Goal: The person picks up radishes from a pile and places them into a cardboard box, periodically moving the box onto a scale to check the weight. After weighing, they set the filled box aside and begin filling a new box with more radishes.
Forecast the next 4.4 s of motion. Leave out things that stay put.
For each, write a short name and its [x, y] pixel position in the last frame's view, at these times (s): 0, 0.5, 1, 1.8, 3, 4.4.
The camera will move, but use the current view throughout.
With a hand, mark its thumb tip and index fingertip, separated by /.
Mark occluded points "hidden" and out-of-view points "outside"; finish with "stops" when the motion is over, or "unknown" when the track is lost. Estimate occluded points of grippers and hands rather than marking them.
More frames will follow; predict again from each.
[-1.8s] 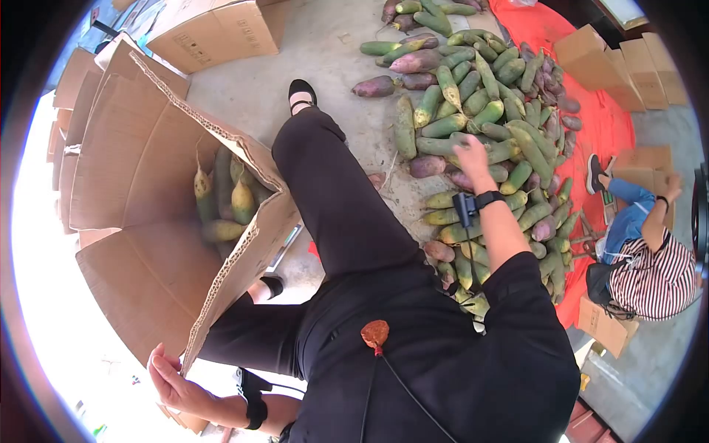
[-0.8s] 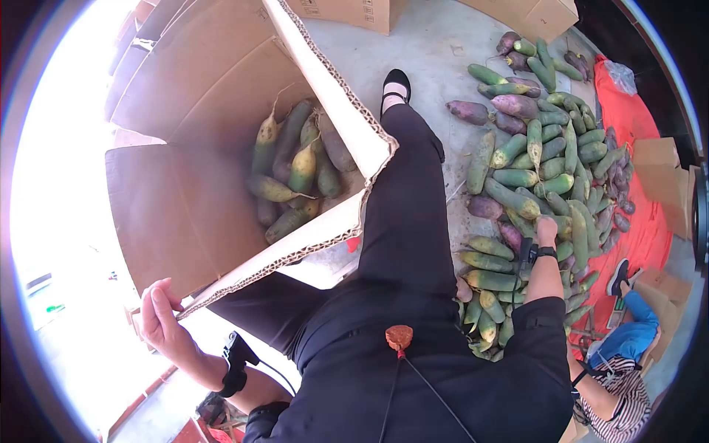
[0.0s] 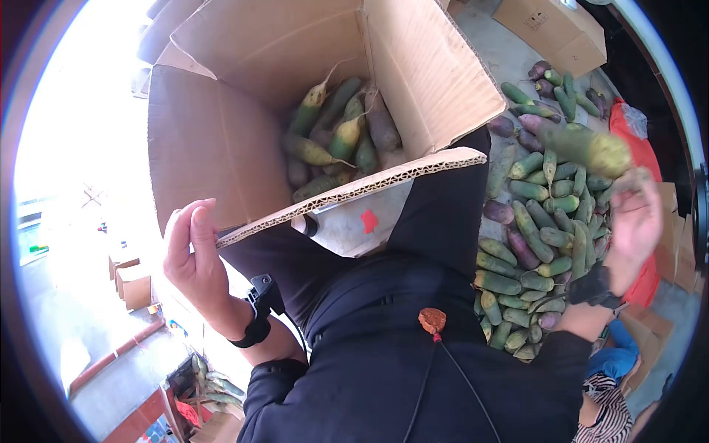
open cardboard box: [316, 122] [314, 121] [317, 117] [319, 119] [317, 125] [308, 139]
dull green radish: [585, 147] [338, 25] [375, 112] stops
dark green radish with yellow end: [498, 284] [498, 284] [498, 284] [495, 283] [633, 111] [307, 121]

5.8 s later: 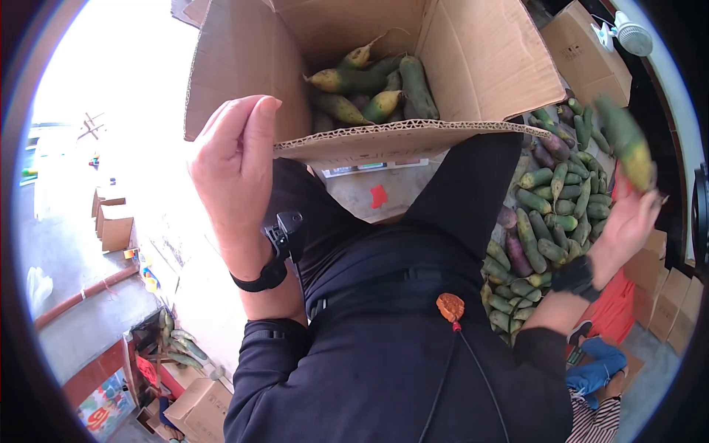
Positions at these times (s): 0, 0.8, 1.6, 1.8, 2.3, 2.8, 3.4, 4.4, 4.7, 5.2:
open cardboard box: [366, 78] [369, 83] [364, 66] [364, 66] [351, 51] [340, 42] [243, 44] [222, 337] [229, 331] [240, 279]
short green and yellow radish: [626, 142] [391, 69] [391, 69] [391, 69] [391, 69] [391, 69] hidden hidden hidden hidden
left hand: [267, 102]/[265, 105] [264, 105]/[264, 105] [174, 110]/[171, 99] [163, 93]/[147, 81] [220, 53]/[210, 77] [205, 59]/[207, 75] [114, 99]/[121, 97] [235, 400]/[240, 402] [178, 370]/[179, 375] [158, 151]/[156, 148]
right hand: [651, 190]/[647, 168] [510, 238]/[512, 235] [525, 203]/[523, 200] [562, 143]/[557, 140] [521, 14]/[537, 46] [491, 3]/[495, 18] outside [179, 297]/[183, 292] [157, 251]/[170, 243] [364, 64]/[371, 73]

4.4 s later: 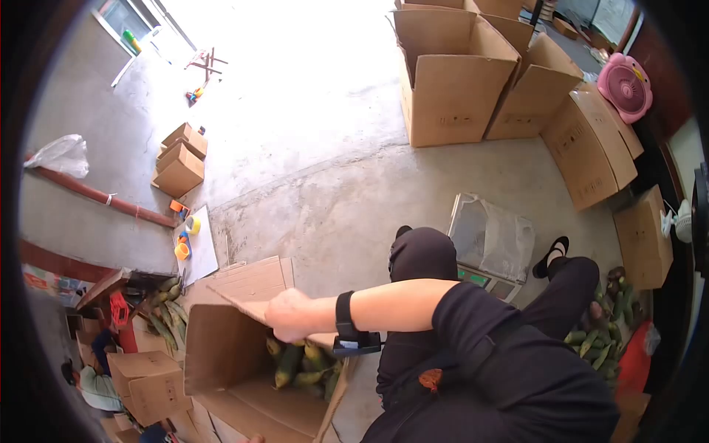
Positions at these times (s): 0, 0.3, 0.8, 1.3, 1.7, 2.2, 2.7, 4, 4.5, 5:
open cardboard box: [266, 365] [282, 366] [334, 331] [334, 331] [334, 331] [334, 331] [334, 331] [334, 331] hidden hidden
open cardboard box: [454, 78] [454, 78] [454, 78] [454, 78] [463, 75] [462, 85] [479, 108] [555, 222] [566, 242] [566, 248]
left hand: [258, 432]/[260, 434] [223, 386]/[218, 388] [401, 198]/[393, 189] [456, 88]/[454, 61] [461, 73]/[460, 48] [469, 82]/[465, 82] [484, 43]/[470, 40] [559, 311]/[569, 299] [572, 328]/[573, 325] [571, 329]/[575, 319]
right hand: [290, 327]/[293, 322] [324, 283]/[335, 280] [537, 221]/[535, 229] [521, 238]/[522, 235] [525, 235]/[527, 231] [527, 236]/[528, 232] [532, 237]/[527, 231] [518, 321]/[516, 313] [526, 326]/[522, 319] [570, 363]/[568, 362]

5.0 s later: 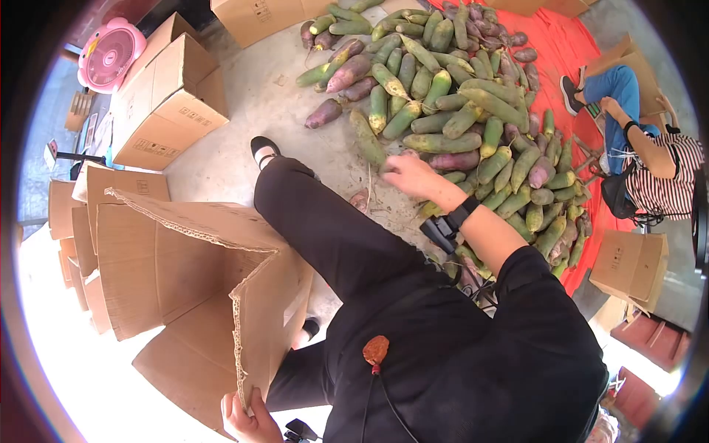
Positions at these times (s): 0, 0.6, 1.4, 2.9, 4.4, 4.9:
open cardboard box: [205, 299] [216, 287] [232, 281] [182, 315] [216, 307] [204, 307]
right hand: [386, 180]/[387, 175] [478, 245]/[483, 247] [496, 263]/[501, 265] [437, 186]/[435, 184] [478, 268]/[482, 264] [462, 269]/[465, 262]

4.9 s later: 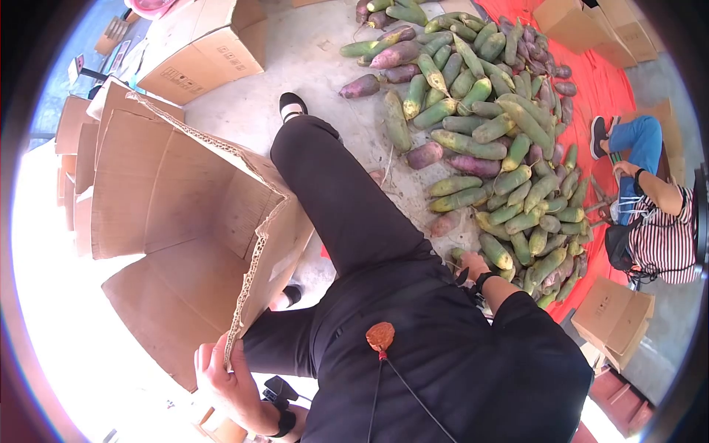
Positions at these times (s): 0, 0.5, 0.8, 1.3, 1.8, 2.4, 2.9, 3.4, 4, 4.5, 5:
open cardboard box: [199, 233] [197, 228] [214, 238] [216, 235] [207, 236] [182, 247] [179, 257] [187, 256] [205, 241] [211, 225] [213, 226]
yellowish green radish: hidden hidden hidden hidden [483, 236] [419, 94] [68, 200] hidden hidden hidden hidden
right hand: [458, 272]/[462, 266] [450, 280]/[451, 276] [460, 269]/[462, 266] [472, 269]/[475, 270] [487, 218]/[489, 218] [473, 101]/[470, 105] [62, 179]/[73, 159] [227, 245]/[227, 238] [450, 182]/[452, 182] [482, 203]/[483, 203] [484, 191]/[485, 192]

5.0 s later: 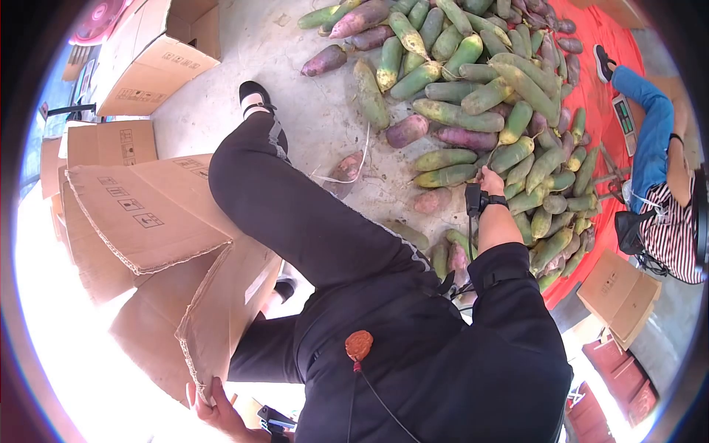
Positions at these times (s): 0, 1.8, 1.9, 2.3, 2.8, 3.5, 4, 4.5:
open cardboard box: [177, 271] [157, 362] [149, 356] [147, 334] [155, 296] [148, 288] [144, 308] [139, 315]
green radish with yellow end: hidden [130, 286] [173, 295] [200, 273] [240, 243] stops
plump pale green radish: [487, 95] [487, 95] [487, 95] [487, 95] [487, 95] [487, 95] [493, 79] [66, 193]
right hand: [480, 166]/[481, 167] [63, 347]/[65, 342] [108, 401]/[114, 405] [148, 411]/[163, 392] [470, 93]/[476, 86] [495, 130]/[497, 112] [491, 78]/[500, 58] unknown

